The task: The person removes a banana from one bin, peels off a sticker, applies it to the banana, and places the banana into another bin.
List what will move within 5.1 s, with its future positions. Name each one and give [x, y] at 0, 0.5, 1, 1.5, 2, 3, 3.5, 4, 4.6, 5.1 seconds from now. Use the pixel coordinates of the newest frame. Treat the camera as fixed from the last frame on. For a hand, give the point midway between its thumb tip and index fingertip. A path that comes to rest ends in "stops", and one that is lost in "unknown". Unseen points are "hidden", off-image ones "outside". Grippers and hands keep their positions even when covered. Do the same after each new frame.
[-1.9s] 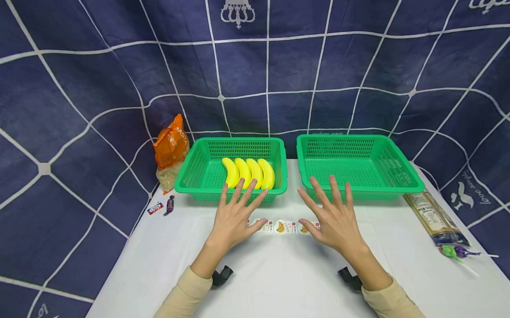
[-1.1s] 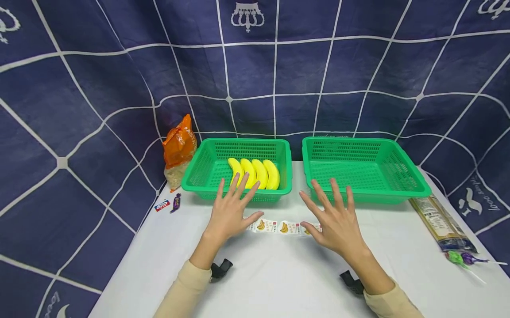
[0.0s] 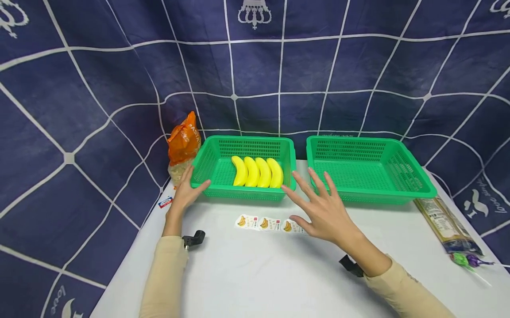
yellow banana: [241, 171] [241, 171] [241, 171] [241, 171] [241, 171] [240, 172] [239, 172] [238, 170] [242, 162] [258, 163]
right hand: [285, 205] [254, 188] [233, 153] [232, 149] [234, 160] [234, 171] [233, 170] [234, 166] [236, 155] [256, 154]

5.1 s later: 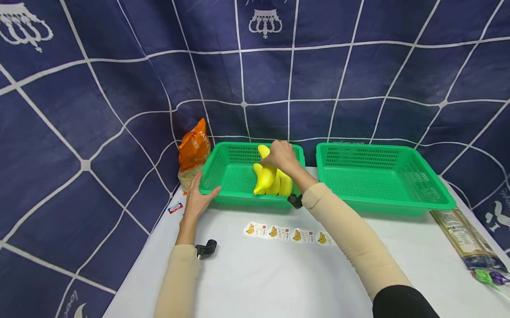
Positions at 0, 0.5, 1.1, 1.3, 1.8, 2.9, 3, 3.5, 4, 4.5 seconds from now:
yellow banana: [268, 170] [304, 189] [315, 258] [317, 270] [317, 280] stops
left hand: [205, 180] [205, 180] [205, 180] [205, 179] [204, 179] [245, 228] [245, 230] [245, 237] stops
right hand: [265, 160] [302, 188] [313, 252] [313, 264] [313, 273] [313, 273] [313, 273] [313, 275] [315, 273] [296, 240]

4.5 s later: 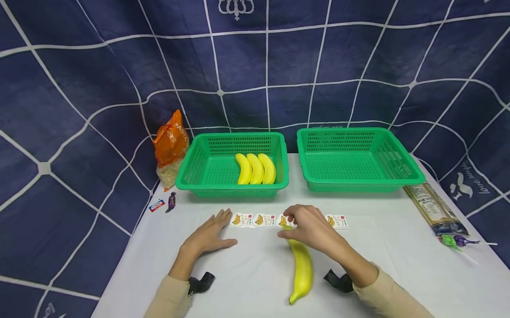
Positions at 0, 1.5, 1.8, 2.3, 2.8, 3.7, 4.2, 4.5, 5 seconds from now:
white sticker with banana picture: [242, 220] [239, 220] [239, 220] [238, 221] [239, 222] [243, 229] [248, 228] [257, 229] [272, 224]
right hand: [280, 228] [230, 219] [231, 218] [231, 218] [233, 218] [241, 227] [245, 230] [250, 227] [267, 221]

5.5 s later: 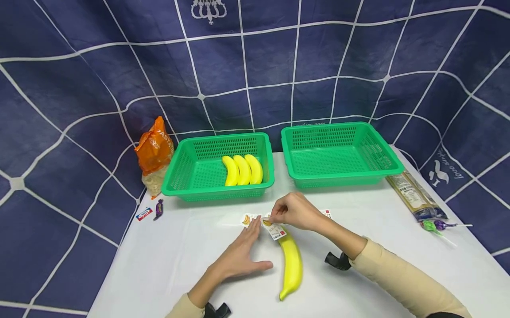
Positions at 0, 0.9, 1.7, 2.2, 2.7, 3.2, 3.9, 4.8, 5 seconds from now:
white sticker with banana picture: [274, 229] [284, 234] [290, 249] stops
left hand: [262, 244] [284, 252] unknown
right hand: [268, 224] [282, 228] [290, 242] [289, 243] [289, 244] [290, 245] [295, 256] [293, 253] [292, 251]

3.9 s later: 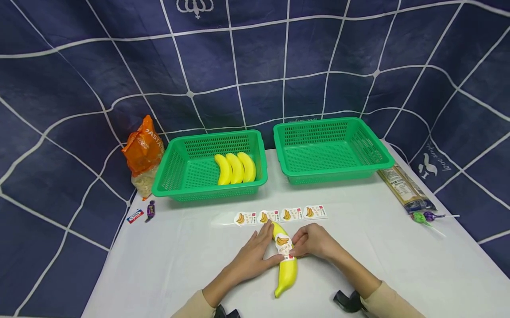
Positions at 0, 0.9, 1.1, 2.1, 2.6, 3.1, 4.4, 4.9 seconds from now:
right hand: [289, 253] [288, 251] [286, 248] [282, 241] [282, 241] [283, 242] [284, 246] [282, 247]

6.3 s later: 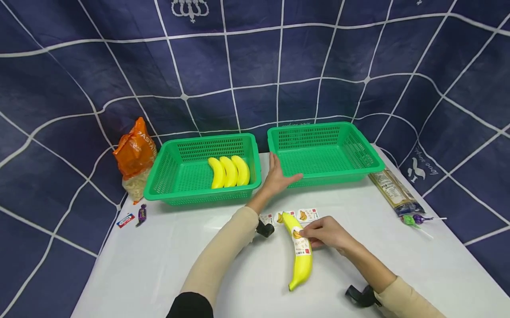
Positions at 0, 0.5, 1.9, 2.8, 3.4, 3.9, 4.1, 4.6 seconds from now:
yellow banana: [303, 251] [334, 206] [324, 153] [310, 157] [307, 158] [313, 156] [322, 154] [333, 155]
white sticker with banana picture: [300, 241] [332, 197] [319, 151] hidden hidden hidden [317, 154] [328, 153]
right hand: [300, 238] [331, 191] [343, 138] [317, 151] [316, 161] [315, 157] [321, 153] [335, 154]

